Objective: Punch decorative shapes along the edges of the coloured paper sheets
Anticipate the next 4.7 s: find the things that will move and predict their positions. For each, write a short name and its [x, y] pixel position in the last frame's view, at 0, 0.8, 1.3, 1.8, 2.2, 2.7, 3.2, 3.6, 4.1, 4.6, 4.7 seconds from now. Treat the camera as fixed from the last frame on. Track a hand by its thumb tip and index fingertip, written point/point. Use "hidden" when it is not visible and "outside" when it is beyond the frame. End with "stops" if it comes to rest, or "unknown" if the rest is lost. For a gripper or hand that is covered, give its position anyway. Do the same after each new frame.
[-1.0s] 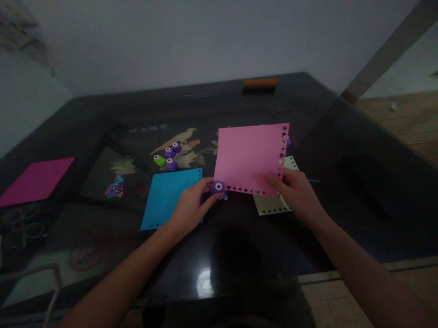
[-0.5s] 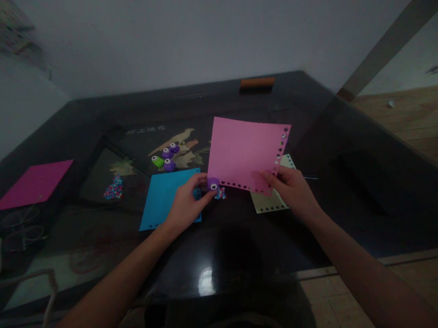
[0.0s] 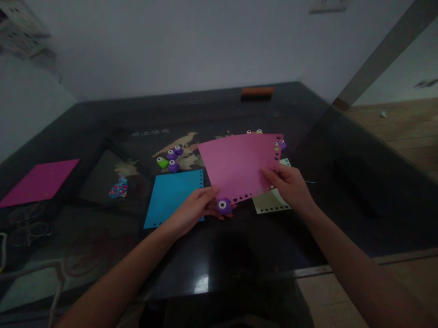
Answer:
light pink paper sheet: [241, 166] [229, 145] [216, 161] [215, 158] [214, 155] [200, 152] [203, 154] [210, 156] [221, 162] [233, 161] [237, 162]
purple craft punch: [224, 206] [243, 188] [239, 193] [239, 195] [240, 192] [248, 183] [271, 160] [289, 129] [280, 131] [271, 133] [271, 133]
left hand: [222, 187]/[230, 198] [236, 184]/[239, 187] [227, 184]/[233, 182] unknown
right hand: [261, 170]/[260, 179] [244, 194]/[240, 184] [241, 200]/[237, 192] [242, 200]/[238, 191] [241, 198]/[240, 190] [247, 190]/[247, 181] [267, 165]/[269, 154] [284, 135]/[287, 128] [271, 133]/[272, 131] [282, 127]/[278, 129] [286, 131]/[280, 135]

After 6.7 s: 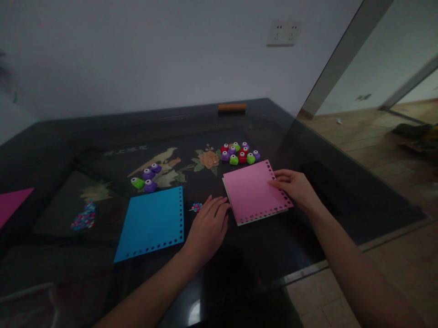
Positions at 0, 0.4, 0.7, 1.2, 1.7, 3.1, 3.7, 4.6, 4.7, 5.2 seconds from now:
left hand: [225, 215]/[233, 208] [227, 217]/[233, 205] [227, 217]/[235, 205] [227, 217]/[235, 206] [234, 229]/[245, 220] [237, 237]/[244, 228] [186, 201]/[194, 196] [143, 207]/[143, 194] [145, 208]/[144, 194] [148, 212]/[145, 193]
right hand: [267, 181]/[270, 176] [266, 183]/[268, 177] [265, 184]/[267, 178] [269, 181]/[270, 174] [272, 180]/[271, 175] [273, 178]/[271, 176] [274, 175]/[272, 176] [277, 172]/[279, 174] [279, 171]/[279, 173] [216, 186]/[213, 183]

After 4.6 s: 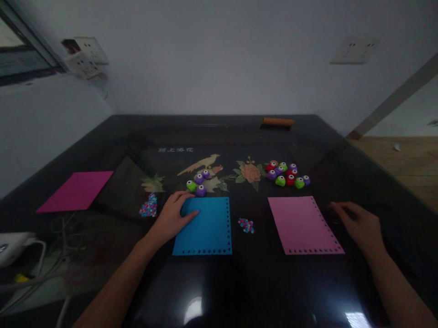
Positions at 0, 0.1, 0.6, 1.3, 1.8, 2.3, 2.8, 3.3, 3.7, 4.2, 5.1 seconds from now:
blue paper sheet: [205, 225] [205, 225] [205, 225] [204, 224] [204, 223] [202, 220] [220, 229] [252, 206] [251, 208] [261, 204] [268, 196]
left hand: [196, 209]/[196, 197] [197, 211]/[196, 197] [198, 214]/[196, 196] [196, 213]/[196, 197] [188, 199]/[189, 194] [183, 194]/[183, 189] [195, 203]/[192, 193] [223, 229]/[220, 243] [225, 229]/[219, 242] [214, 215]/[216, 210] [206, 191]/[200, 187]
right hand: [333, 206]/[332, 207] [334, 205]/[333, 207] [274, 211]/[268, 205] [222, 204]/[219, 197] [222, 199]/[223, 200] [217, 211]/[217, 195] [233, 240]/[228, 234] [260, 221]/[254, 216] [256, 227]/[253, 221] [261, 221]/[257, 205] [269, 213]/[265, 197]

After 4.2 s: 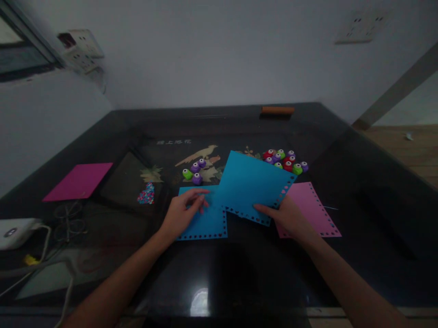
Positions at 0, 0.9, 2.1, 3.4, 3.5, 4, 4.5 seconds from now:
blue paper sheet: [254, 187] [260, 179] [250, 186] [228, 182] [234, 182] [235, 180] [231, 178]
purple craft punch: [197, 179] [197, 177] [231, 224] [262, 200] [262, 201] [261, 199] [269, 188]
left hand: [207, 199]/[210, 195] [201, 179]/[195, 176] [237, 208]/[240, 219] [227, 201]/[226, 206] [224, 197]/[222, 205] [226, 194]/[227, 199] [227, 198]/[224, 209]
right hand: [254, 203]/[251, 189] [262, 196]/[259, 182] [268, 199]/[259, 199] [260, 207]/[257, 194] [259, 209]/[256, 195] [258, 207]/[255, 194] [268, 191]/[265, 182]

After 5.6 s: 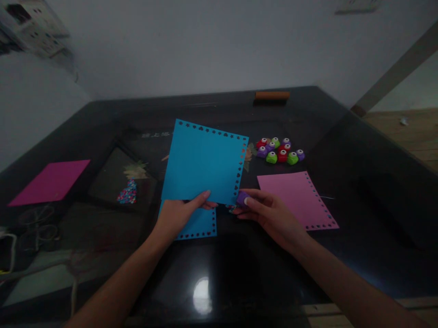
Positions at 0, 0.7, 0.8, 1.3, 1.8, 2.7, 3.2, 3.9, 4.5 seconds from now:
purple craft punch: [244, 199] [242, 201] [242, 201] [240, 206] stops
right hand: [244, 200]/[238, 193] [240, 205]/[237, 193] [240, 206]/[236, 194] [235, 214]/[235, 201] [231, 218]/[233, 204] [232, 217]/[233, 206] [232, 218]/[235, 207] stops

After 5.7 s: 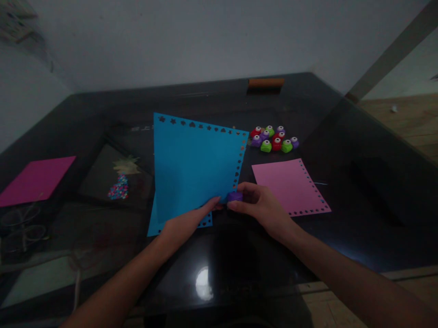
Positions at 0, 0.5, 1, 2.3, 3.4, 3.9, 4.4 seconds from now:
blue paper sheet: [196, 164] [197, 165] hidden hidden [189, 154] stops
purple craft punch: [235, 197] [235, 196] [234, 194] [237, 183] [236, 193] [237, 198] [242, 192]
right hand: [226, 206]/[231, 197] [227, 204]/[231, 196] [226, 201]/[229, 194] [240, 174]/[231, 181] [234, 192]/[230, 191] [235, 204]/[228, 193] [238, 194]/[235, 190]

